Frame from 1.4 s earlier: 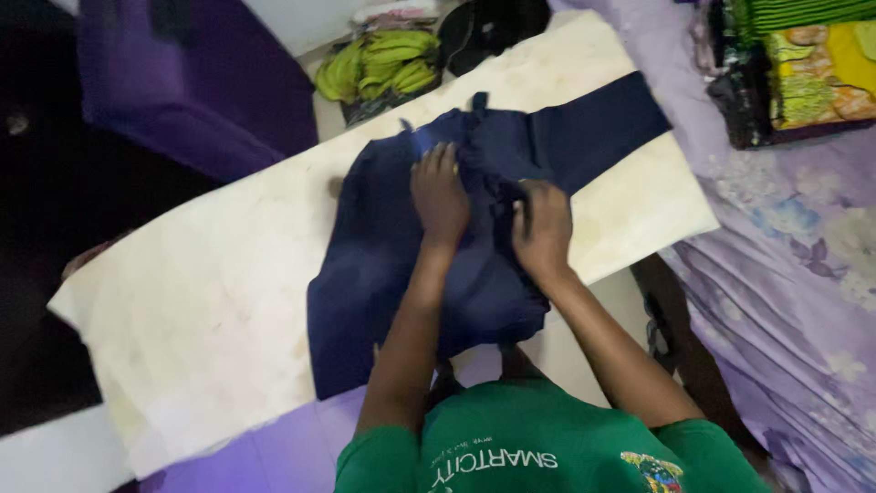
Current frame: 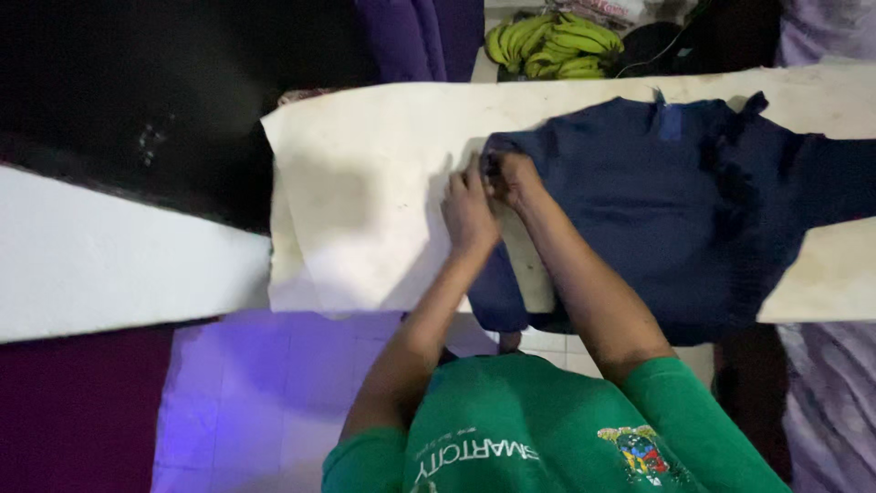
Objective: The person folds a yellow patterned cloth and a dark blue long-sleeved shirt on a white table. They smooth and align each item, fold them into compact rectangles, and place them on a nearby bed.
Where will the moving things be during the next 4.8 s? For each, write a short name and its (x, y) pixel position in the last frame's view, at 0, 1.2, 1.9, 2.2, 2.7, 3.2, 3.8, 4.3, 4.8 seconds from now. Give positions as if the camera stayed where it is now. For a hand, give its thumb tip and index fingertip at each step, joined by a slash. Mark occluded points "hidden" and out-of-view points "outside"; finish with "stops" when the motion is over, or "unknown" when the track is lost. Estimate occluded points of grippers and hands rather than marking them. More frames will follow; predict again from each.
dark blue long-sleeved shirt: (671, 226) (658, 216) (646, 209) (647, 213) (658, 218) (673, 243) (673, 243) (673, 243) (661, 235)
left hand: (487, 202)/(474, 158) (380, 161)/(367, 162) (367, 196)/(358, 174) (361, 206)/(356, 189) (414, 225)/(406, 189) (471, 215)/(475, 179) (597, 184)/(593, 150) (591, 168)/(595, 151) (567, 233)/(557, 218)
right hand: (493, 146)/(485, 156) (419, 200)/(416, 181) (375, 236)/(376, 219) (369, 243)/(371, 225) (411, 223)/(417, 188) (481, 219)/(509, 193) (576, 212)/(599, 185) (591, 217)/(613, 190) (558, 295)/(567, 295)

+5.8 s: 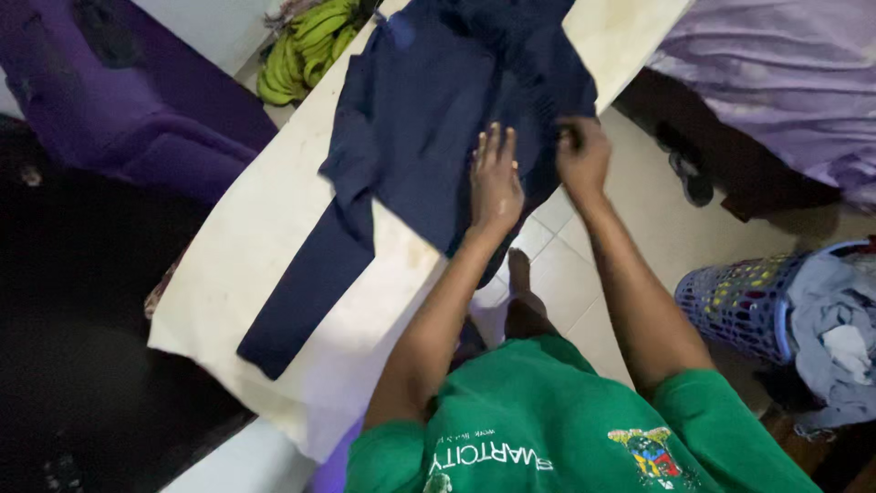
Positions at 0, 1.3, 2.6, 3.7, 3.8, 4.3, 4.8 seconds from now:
dark blue long-sleeved shirt: (445, 130) (517, 113) (504, 145) (488, 133) (485, 140) (488, 146) (455, 154)
left hand: (512, 166)/(508, 129) (526, 115)/(510, 92) (433, 174)/(407, 180) (438, 161)/(404, 154) (469, 179)/(432, 175) (410, 227)/(393, 227) (330, 238)/(327, 241)
right hand: (569, 136)/(565, 125) (584, 86)/(582, 72) (526, 47)/(544, 6) (496, 74)/(487, 39) (493, 139)/(479, 107) (447, 212)/(432, 182) (374, 249)/(359, 206)

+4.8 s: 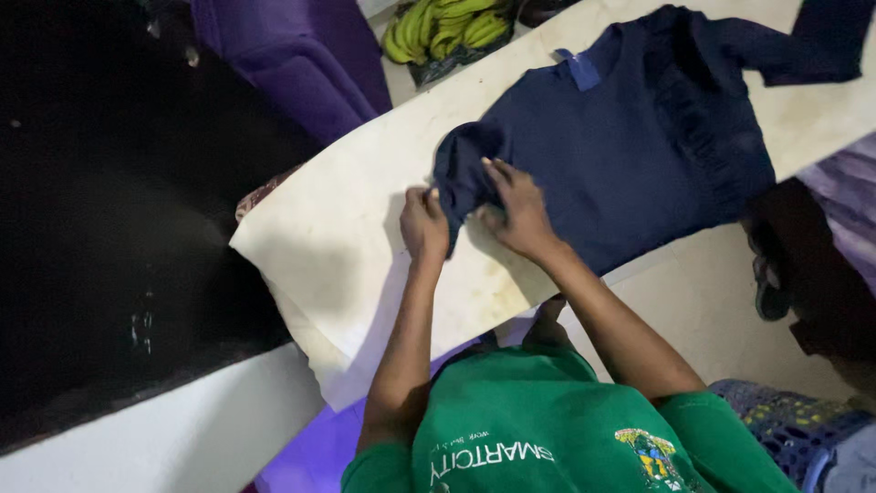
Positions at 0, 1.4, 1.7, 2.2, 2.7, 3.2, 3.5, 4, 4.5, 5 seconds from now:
dark blue long-sleeved shirt: (609, 151) (603, 148) (617, 149) (609, 156) (608, 151) (603, 159) (606, 159) (613, 154) (610, 153) (617, 132)
left hand: (441, 186)/(433, 189) (500, 205)/(516, 159) (493, 129)/(480, 101) (504, 119)/(485, 101) (513, 103)/(501, 83) (495, 161)/(480, 160) (500, 150)/(489, 138) (516, 203)/(498, 190) (510, 147)/(493, 143) (522, 109)/(518, 93)
right hand: (486, 212)/(491, 165) (564, 256)/(566, 240) (555, 241)/(554, 215) (550, 178)/(573, 155) (524, 192)/(546, 193) (528, 242)/(540, 203) (546, 248)/(548, 238) (537, 202)/(537, 173) (522, 195)/(528, 167) (518, 200)/(521, 172)

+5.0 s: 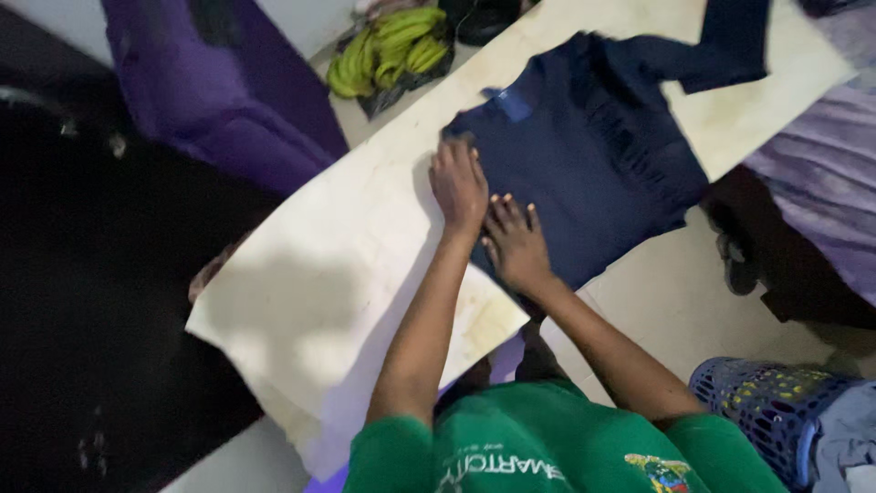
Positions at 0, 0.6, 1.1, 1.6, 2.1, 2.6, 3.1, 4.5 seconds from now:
dark blue long-sleeved shirt: (568, 164) (581, 164) (578, 147) (612, 129) (590, 154) (582, 163) (570, 168) (580, 170)
left hand: (474, 156)/(468, 141) (587, 131)/(572, 99) (625, 47)/(630, 27) (647, 18)/(637, 9) (600, 69)/(609, 68) (632, 113)/(639, 96) (603, 149)/(603, 129) (643, 95)/(646, 72)
right hand: (488, 240)/(486, 212) (646, 149)/(660, 131) (714, 76)/(733, 25) (792, 60)/(793, 26) (707, 163)/(713, 153) (697, 122)/(710, 117) (672, 232)/(663, 209) (682, 159)/(698, 130)

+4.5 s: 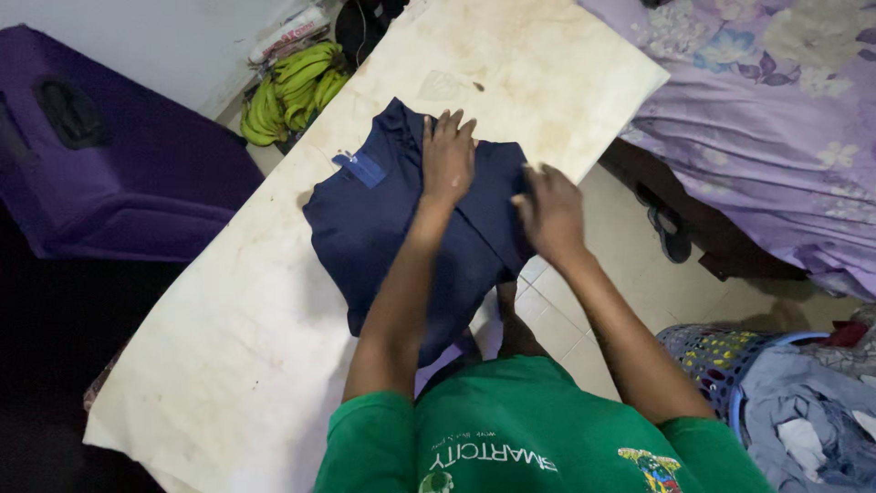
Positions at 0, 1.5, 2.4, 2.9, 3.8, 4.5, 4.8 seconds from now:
dark blue long-sleeved shirt: (431, 226) (419, 240) (435, 241) (408, 264) (392, 281) (393, 290) (395, 280)
left hand: (476, 141)/(473, 119) (359, 251)/(339, 220) (429, 148)/(433, 136) (341, 249)/(340, 222) (392, 304)/(346, 266) (358, 322)/(356, 307) (391, 314)/(344, 293)
right hand: (519, 202)/(529, 172) (397, 315)/(390, 288) (524, 226)/(536, 213) (436, 338)/(425, 321) (429, 346)/(413, 333) (423, 370)/(407, 351) (426, 378)/(409, 355)

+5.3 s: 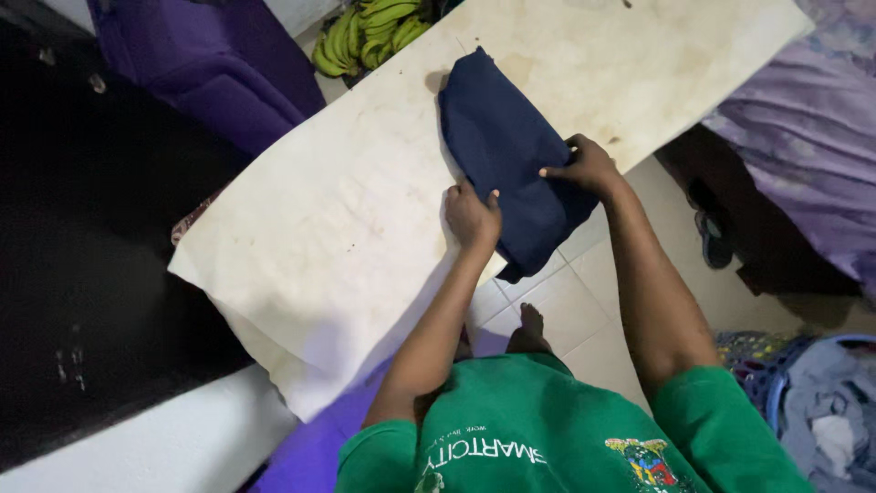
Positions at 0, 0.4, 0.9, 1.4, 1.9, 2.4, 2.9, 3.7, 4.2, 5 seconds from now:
dark blue long-sleeved shirt: (513, 162) (538, 161) (600, 144) (537, 64) (513, 105) (526, 105) (541, 118) (547, 126) (541, 139) (533, 116)
left hand: (496, 195)/(466, 182) (531, 189)/(502, 166) (583, 175)/(561, 135) (488, 32)/(467, 4) (466, 96)/(436, 96) (462, 103)/(456, 113) (539, 190)/(524, 205) (530, 184)/(533, 188) (523, 194)/(510, 196) (538, 191)/(522, 196)
right hand: (540, 174)/(566, 146) (562, 171)/(552, 151) (631, 145)/(619, 121) outside (519, 86)/(525, 48) (526, 212)/(534, 186) (562, 224)/(572, 212) (571, 232)/(584, 206) (542, 255)/(550, 231) (592, 168)/(606, 162)

